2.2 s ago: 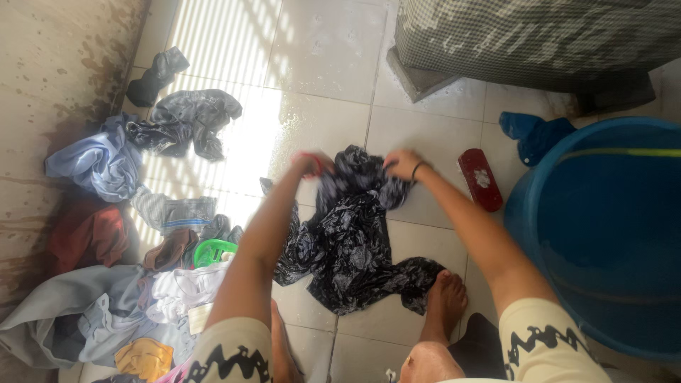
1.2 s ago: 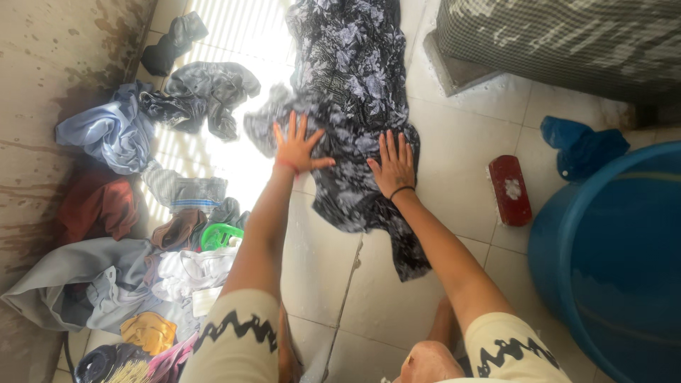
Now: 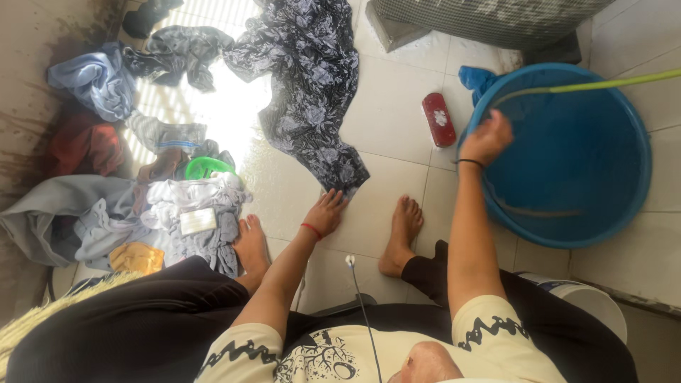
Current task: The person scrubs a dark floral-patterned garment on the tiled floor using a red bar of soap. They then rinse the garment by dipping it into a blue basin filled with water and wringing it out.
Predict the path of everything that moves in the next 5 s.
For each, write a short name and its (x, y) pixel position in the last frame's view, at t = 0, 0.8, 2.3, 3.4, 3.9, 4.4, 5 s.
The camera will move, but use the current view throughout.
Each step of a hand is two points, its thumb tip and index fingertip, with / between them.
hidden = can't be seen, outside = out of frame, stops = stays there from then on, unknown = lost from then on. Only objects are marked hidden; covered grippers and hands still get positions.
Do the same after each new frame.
red scrub brush: (438, 119) (438, 119) (350, 189) (365, 163) (374, 149) (370, 155) (318, 145)
left hand: (338, 216)/(345, 199) (336, 168)/(336, 164) (336, 218)/(343, 204) (334, 216)/(343, 203) (355, 202)/(354, 183) (350, 240)/(351, 208) (351, 266)/(362, 229)
right hand: (483, 123)/(491, 113) (377, 139)/(375, 128) (356, 189)/(348, 171) (354, 181)/(354, 164) (368, 165)/(382, 136) (369, 173)/(372, 142) (313, 162)/(314, 138)

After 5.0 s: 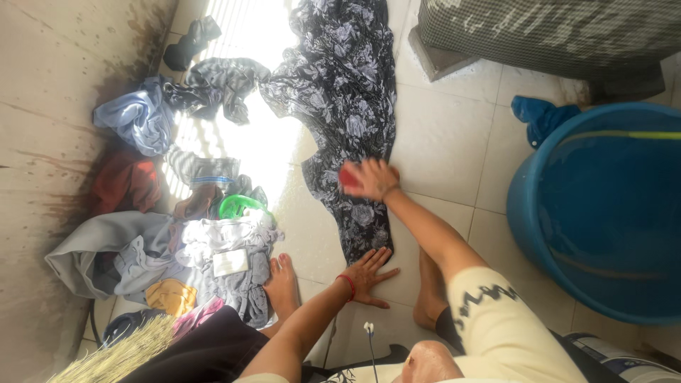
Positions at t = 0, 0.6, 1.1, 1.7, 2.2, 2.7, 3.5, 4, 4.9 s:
dark floral garment: (346, 98) (344, 102) (347, 98) (343, 102) (355, 123) (352, 120) (362, 115) (354, 115) (370, 123)
red scrub brush: (353, 177) (330, 168) (320, 179) (355, 197) (383, 211) (383, 122) (352, 217) (356, 160) (426, 182)
left hand: (387, 309)/(399, 267) (394, 309)/(405, 270) (399, 307)/(407, 272) (347, 234)/(354, 221) (394, 257)/(401, 246) (387, 265)/(395, 252) (398, 268)/(400, 250) (344, 224)/(354, 213) (364, 212)/(366, 203)
right hand: (347, 193)/(349, 166) (326, 188)/(327, 159) (314, 193)/(314, 167) (348, 204)/(358, 177) (377, 227)/(377, 203) (378, 141)/(379, 119) (352, 228)/(340, 207) (346, 162)/(356, 139) (417, 200)/(431, 166)

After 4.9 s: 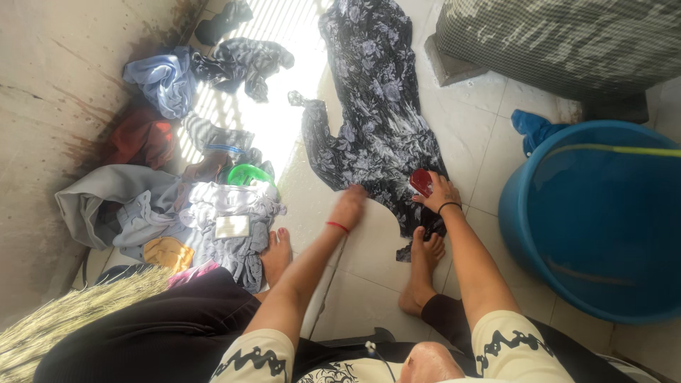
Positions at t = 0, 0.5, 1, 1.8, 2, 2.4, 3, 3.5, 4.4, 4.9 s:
dark floral garment: (378, 122) (388, 127) (382, 123) (378, 125) (383, 125) (385, 123) (386, 132) (385, 131) (393, 109) (394, 121)
red scrub brush: (422, 183) (348, 200) (419, 154) (405, 175) (416, 186) (416, 186) (416, 186) (416, 186) (440, 114) (333, 189)
left hand: (361, 205)/(364, 197) (342, 239)/(345, 224) (346, 235)/(344, 229) (309, 204)/(312, 192) (295, 188)/(296, 178) (291, 167)/(287, 164) (294, 167)/(287, 160) (267, 169)/(275, 157) (403, 198)/(393, 171) (313, 233)/(322, 223)
right hand: (412, 201)/(429, 172) (343, 212)/(350, 186) (407, 170)/(420, 141) (395, 188)/(403, 160) (351, 188)/(345, 172) (338, 176)/(343, 172) (345, 220)/(343, 214) (344, 232)/(342, 228) (431, 130)/(437, 107) (331, 200)/(338, 182)

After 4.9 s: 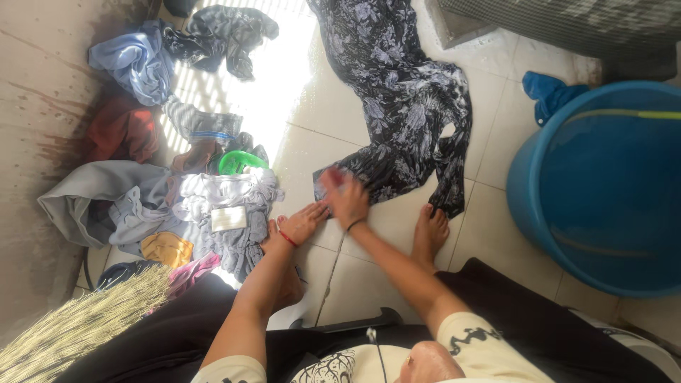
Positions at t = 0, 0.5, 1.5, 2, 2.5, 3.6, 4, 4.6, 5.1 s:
dark floral garment: (396, 96) (398, 94) (402, 96) (401, 87) (407, 84) (416, 105) (397, 103) (399, 111) (400, 105)
red scrub brush: (334, 180) (390, 145) (447, 150) (416, 128) (386, 127) (397, 182) (334, 206) (352, 189) (341, 201)
left hand: (315, 222)/(324, 211) (318, 230)/(328, 216) (307, 230)/(315, 221) (288, 216)/(316, 210) (305, 238)/(313, 219) (329, 191)/(339, 181) (286, 169)/(284, 168) (345, 220)/(325, 174) (344, 224)/(327, 175)
right hand: (332, 190)/(338, 169) (375, 158)/(391, 144) (432, 147)/(447, 153) (393, 143)/(398, 120) (369, 142)/(373, 128) (390, 199)/(401, 165) (336, 227)/(336, 192) (354, 193)/(356, 172) (344, 203)/(351, 192)

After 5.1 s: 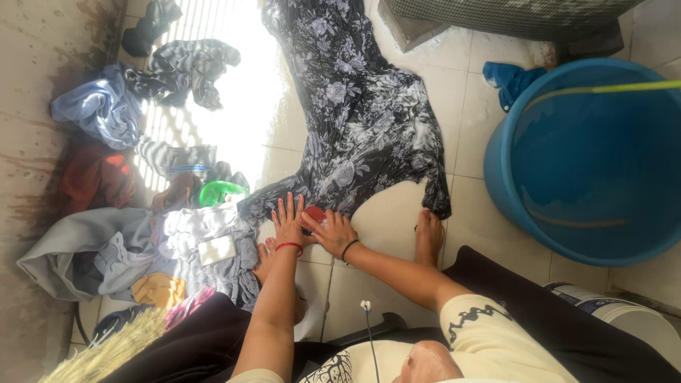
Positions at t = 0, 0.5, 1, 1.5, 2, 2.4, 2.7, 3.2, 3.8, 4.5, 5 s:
dark floral garment: (356, 115) (350, 117) (350, 120) (350, 142) (344, 125) (345, 114) (346, 113) (344, 118) (352, 127) (331, 141) (329, 146)
red scrub brush: (315, 218) (423, 122) (407, 177) (396, 212) (352, 195) (335, 208) (308, 128) (296, 184) (353, 151) (378, 174) (372, 213)
left hand: (324, 239)/(298, 194) (329, 237)/(301, 192) (317, 230)/(314, 230) (331, 256)/(322, 251) (363, 265)/(370, 238) (363, 267)/(372, 235) (361, 270)/(371, 239) (364, 269)/(372, 239) (305, 159)/(295, 152) (283, 165)/(274, 156) (348, 244)/(359, 228)
right hand: (319, 219)/(325, 206) (410, 136)/(425, 108) (413, 201)/(409, 167) (407, 228)/(381, 196) (352, 204)/(340, 181) (338, 220)/(327, 203) (304, 143)/(303, 115) (296, 197)/(284, 175) (344, 161)/(354, 132) (374, 191)/(381, 164) (369, 230)/(377, 200)

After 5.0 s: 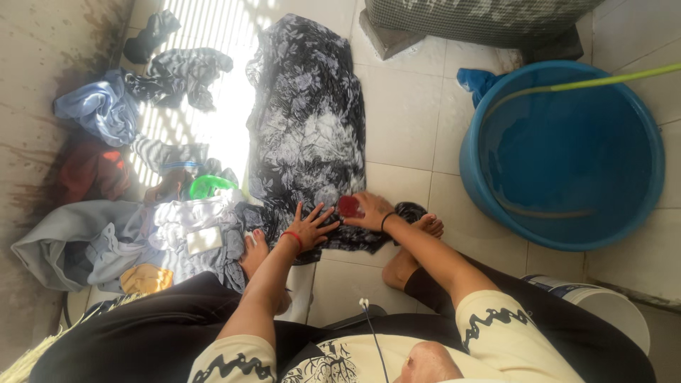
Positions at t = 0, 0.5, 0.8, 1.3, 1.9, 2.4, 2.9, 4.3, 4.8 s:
dark floral garment: (309, 144) (309, 141) (300, 142) (311, 136) (318, 151) (326, 164) (322, 158) stops
red scrub brush: (350, 206) (333, 209) (331, 123) (328, 169) (346, 156) (371, 169) (375, 118) (359, 113) (356, 134)
left hand: (328, 237)/(338, 222) (358, 252)/(369, 240) (355, 253)/(369, 244) (362, 252)/(375, 242) (324, 221)/(307, 191) (339, 236)/(325, 211) (350, 217)/(320, 175) (376, 235)/(374, 199) (375, 241)/(375, 199)
right hand: (346, 222)/(355, 195) (336, 220)/(327, 196) (330, 137)/(331, 123) (323, 177)/(322, 169) (345, 167)/(347, 137) (366, 182)/(369, 150) (368, 136)/(366, 115) (354, 133)/(348, 112) (357, 153)/(346, 133)

